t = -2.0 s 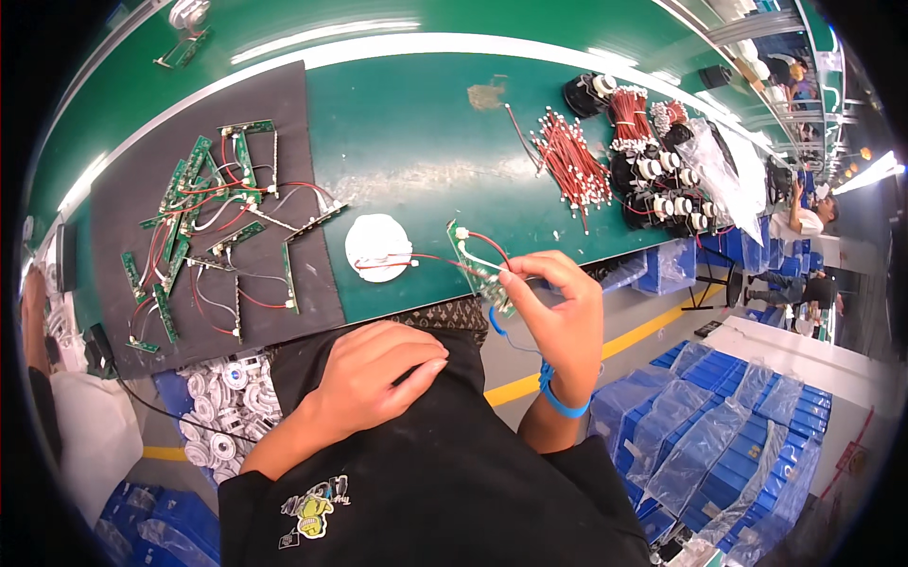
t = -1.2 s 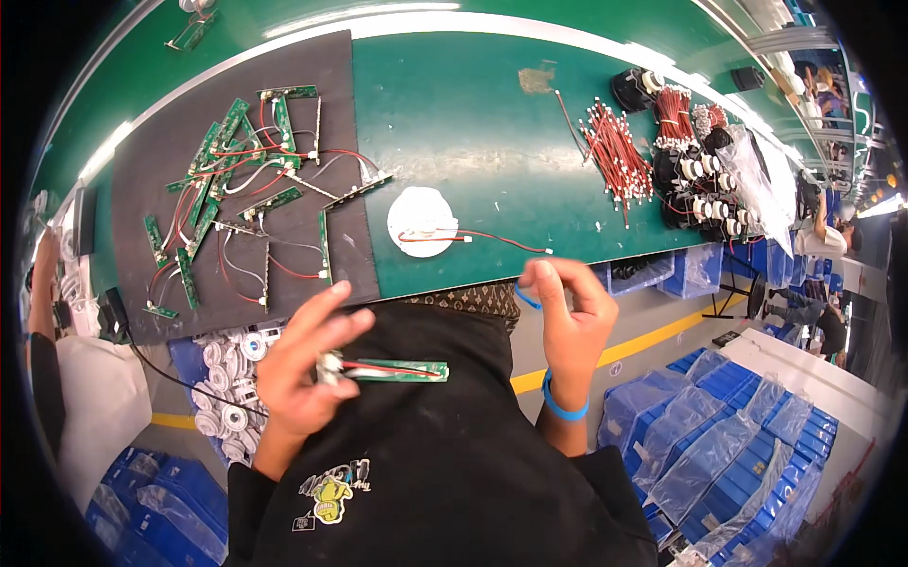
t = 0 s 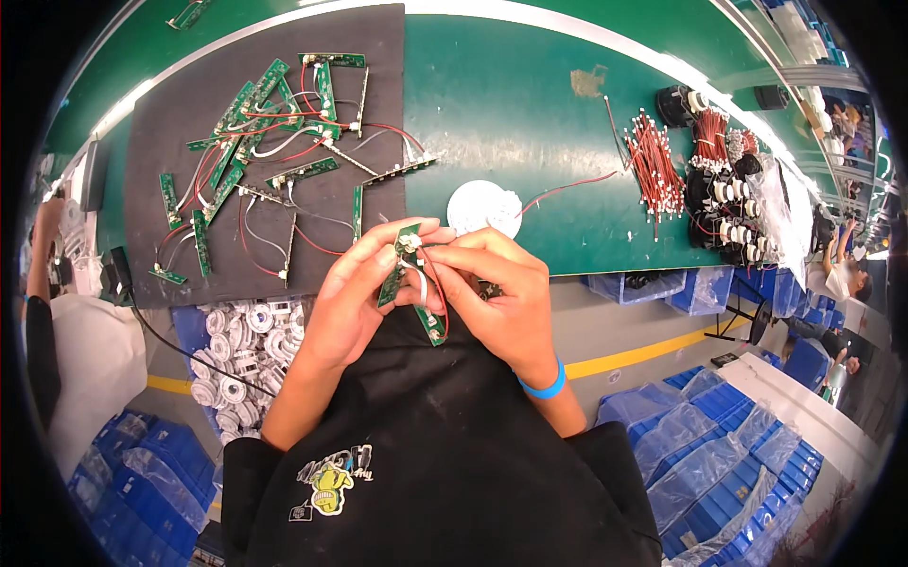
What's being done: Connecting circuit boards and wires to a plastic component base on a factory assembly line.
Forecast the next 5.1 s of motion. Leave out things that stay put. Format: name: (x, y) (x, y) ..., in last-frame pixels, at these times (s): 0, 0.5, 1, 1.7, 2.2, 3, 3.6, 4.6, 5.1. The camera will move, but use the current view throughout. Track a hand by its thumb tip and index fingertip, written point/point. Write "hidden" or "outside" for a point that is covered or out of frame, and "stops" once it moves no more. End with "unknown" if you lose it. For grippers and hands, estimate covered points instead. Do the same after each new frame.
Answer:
wired green circuit board pair: (414, 281) (420, 292) (435, 294) (447, 299) (450, 299) (451, 282) (456, 283) (449, 293) (442, 295)
left hand: (384, 246)/(425, 223) (391, 240)/(433, 226) (412, 250)/(441, 230) (421, 258)/(443, 234) (426, 269)/(444, 238) (415, 249)/(440, 215) (436, 248)/(456, 200) (443, 265)/(461, 227) (444, 274)/(470, 247)
right hand: (439, 269)/(432, 248) (435, 277)/(438, 273) (448, 288)/(456, 258) (450, 264)/(458, 252) (453, 270)/(467, 267) (606, 198)/(607, 179) (551, 238)/(530, 227) (474, 255)/(479, 241) (469, 269)/(466, 231)

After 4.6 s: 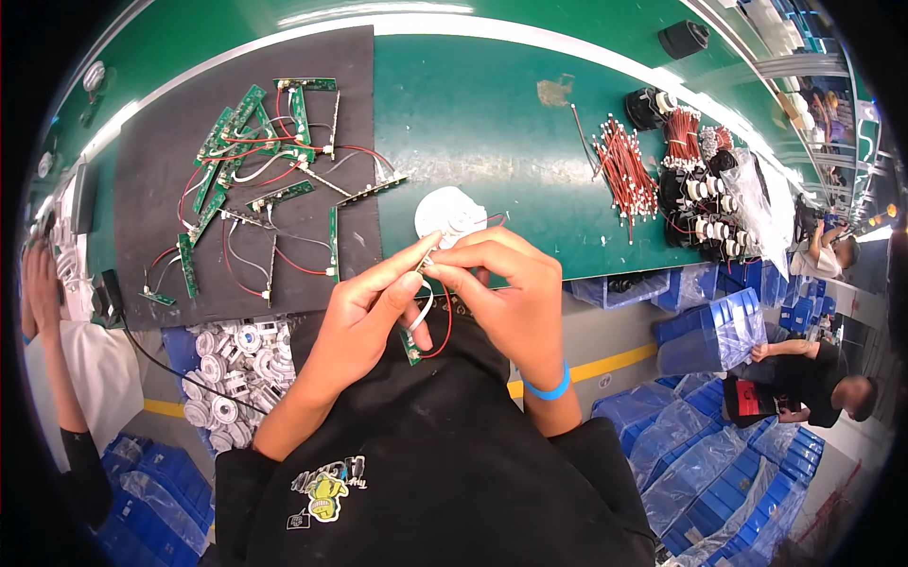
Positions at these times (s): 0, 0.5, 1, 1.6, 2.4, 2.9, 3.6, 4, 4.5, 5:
wired green circuit board pair: (423, 305) (417, 310) (445, 124) outside (271, 21) stops
round white plastic base with wires: (450, 217) (450, 217) (439, 180) outside outside stops
wired green circuit board pair: (367, 184) (367, 184) (367, 184) (367, 184) (385, 185) (421, 202) (414, 203) stops
round white plastic base with wires: hidden hidden hidden hidden hidden hidden hidden (216, 497) (284, 411) (432, 261)
round white plastic base with wires: hidden hidden hidden hidden hidden hidden hidden (184, 488) (301, 318) (546, 177)
left hand: (415, 278)/(433, 241) (417, 286)/(442, 260) (476, 77)/(504, 61) outside (264, 379)/(248, 373) (314, 385)/(283, 358) (279, 377)/(247, 368) (191, 498)/(188, 484) (258, 330)/(332, 315) (404, 203)/(452, 216)
right hand: (445, 268)/(449, 253) (442, 281)/(437, 245) (529, 221)/(520, 211) (492, 227)/(491, 221) (406, 206)/(405, 179) (467, 204)/(477, 172) (429, 208)/(438, 166) (472, 203)/(472, 170) (317, 382)/(287, 267) (516, 192)/(590, 155)

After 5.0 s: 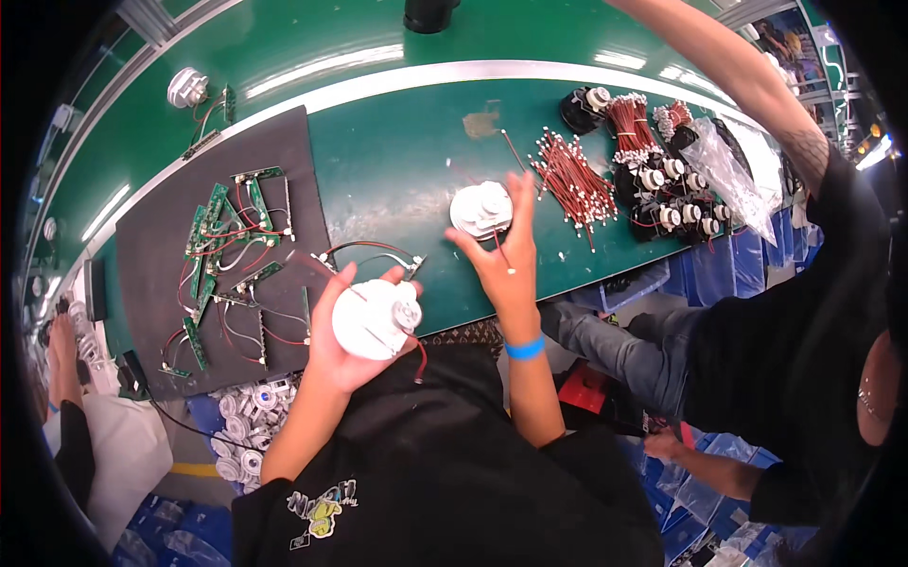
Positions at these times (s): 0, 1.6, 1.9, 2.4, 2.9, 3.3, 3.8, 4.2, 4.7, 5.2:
wired green circuit board pair: (369, 259) (374, 284) (373, 276) (319, 319) (345, 306) (372, 295) (398, 299) (399, 308) (401, 312) (402, 315)
round white plastic base with wires: (375, 318) hidden hidden (472, 276) stops
left hand: (353, 267)/(396, 270) (373, 327)/(379, 295) (391, 324)/(394, 309) (313, 335)/(302, 286) (300, 278)/(328, 256) (344, 247)/(379, 233) (372, 250)/(398, 224) (374, 260)/(395, 232) (378, 267)/(395, 239) (385, 269)/(399, 242)
right hand: (457, 231)/(522, 175) (432, 254)/(440, 211) (446, 229)/(454, 201) (452, 207)/(450, 196) (424, 216)/(422, 207) (421, 254)/(419, 239) (419, 277)/(416, 263) (417, 280)/(411, 261) (418, 271)/(420, 265) (422, 282)/(423, 268)

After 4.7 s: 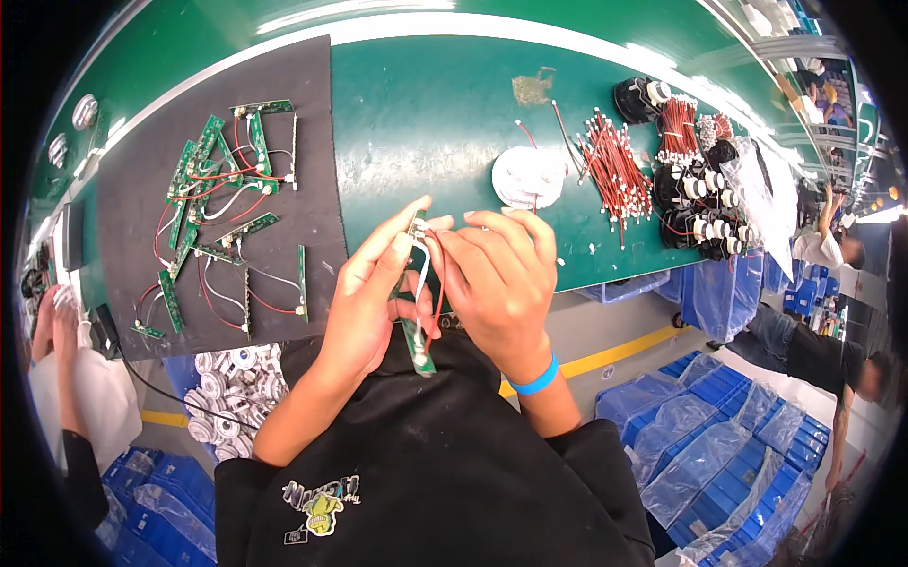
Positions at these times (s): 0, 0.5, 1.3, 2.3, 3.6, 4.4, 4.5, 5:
wired green circuit board pair: (418, 288) (439, 295) (425, 300) (367, 301) (348, 349) (350, 351) (348, 351) (358, 360)
left hand: (401, 234)/(421, 202) (410, 237)/(425, 206) (398, 237)/(419, 207) (332, 246)/(349, 203) (389, 281)/(413, 243) (385, 286)/(409, 251) (385, 288)/(411, 253) (395, 301)/(419, 261)
right hand: (446, 244)/(452, 238) (451, 258)/(455, 242) (565, 254)/(591, 238) (561, 251)/(564, 232) (432, 281)/(432, 264) (423, 284)/(423, 268) (426, 285)/(426, 269) (429, 289)/(432, 275)

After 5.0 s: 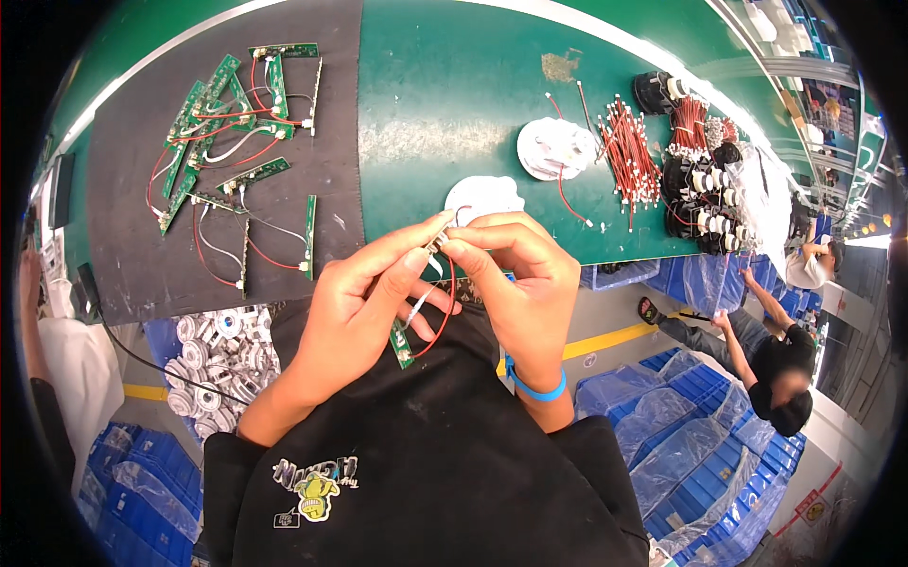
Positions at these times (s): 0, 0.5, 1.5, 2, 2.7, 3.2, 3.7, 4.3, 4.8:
wired green circuit board pair: (420, 298) (468, 269) hidden hidden hidden hidden hidden hidden hidden
round white plastic base with wires: (555, 147) (555, 147) (555, 147) (555, 147) (555, 147) (555, 147) (555, 147) (553, 181) (585, 197)
wired green circuit board pair: (278, 71) (278, 71) (278, 71) (267, 67) (305, 10) (288, 130) (383, 281) (389, 292) (392, 251)
left hand: (422, 254)/(445, 217) (435, 234)/(454, 191) (281, 25)/(298, 2) (263, 51)/(294, 7) (238, 38)/outside (225, 157)/(239, 80) (341, 229)/(396, 232) (374, 255)/(414, 263) (395, 194)/(437, 196)
right hand: (456, 246)/(460, 231) (486, 231)/(486, 207) (584, 231)/(572, 217) (534, 145)/(559, 111) (561, 155)/(561, 143) (610, 171)/(607, 152) (577, 144)/(562, 122) (599, 127)/(578, 121) (614, 200)/(611, 178)

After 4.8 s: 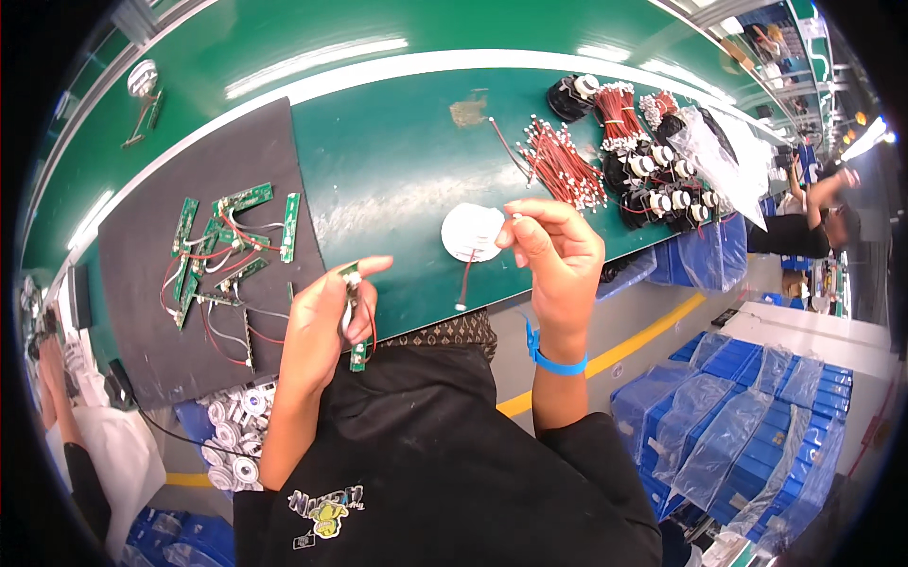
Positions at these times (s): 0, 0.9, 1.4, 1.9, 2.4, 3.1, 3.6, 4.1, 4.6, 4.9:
round white plastic base with wires: (472, 232) (474, 233) (472, 235) (472, 235) (472, 235) (442, 279) stops
wired green circuit board pair: (355, 315) (409, 316) (401, 321) (410, 313) (396, 306) (384, 318) (390, 320) (410, 331) (411, 340) (409, 338)
left hand: (339, 270)/(382, 262) (411, 284)/(432, 260) (409, 297)/(428, 273) (421, 280)/(444, 269) (398, 254)/(430, 245) (376, 264)/(415, 259) (379, 271)/(412, 259) (398, 294)/(421, 264) (394, 300)/(415, 268) (390, 301)/(410, 267)
right hand: (517, 223)/(512, 204) (446, 279)/(446, 271) (438, 290)/(438, 272) (462, 276)/(468, 256) (432, 286)/(429, 262) (451, 309)/(451, 289) (436, 312)/(436, 301) (433, 306)/(434, 294) (425, 307)/(429, 291) (420, 311)/(430, 296)

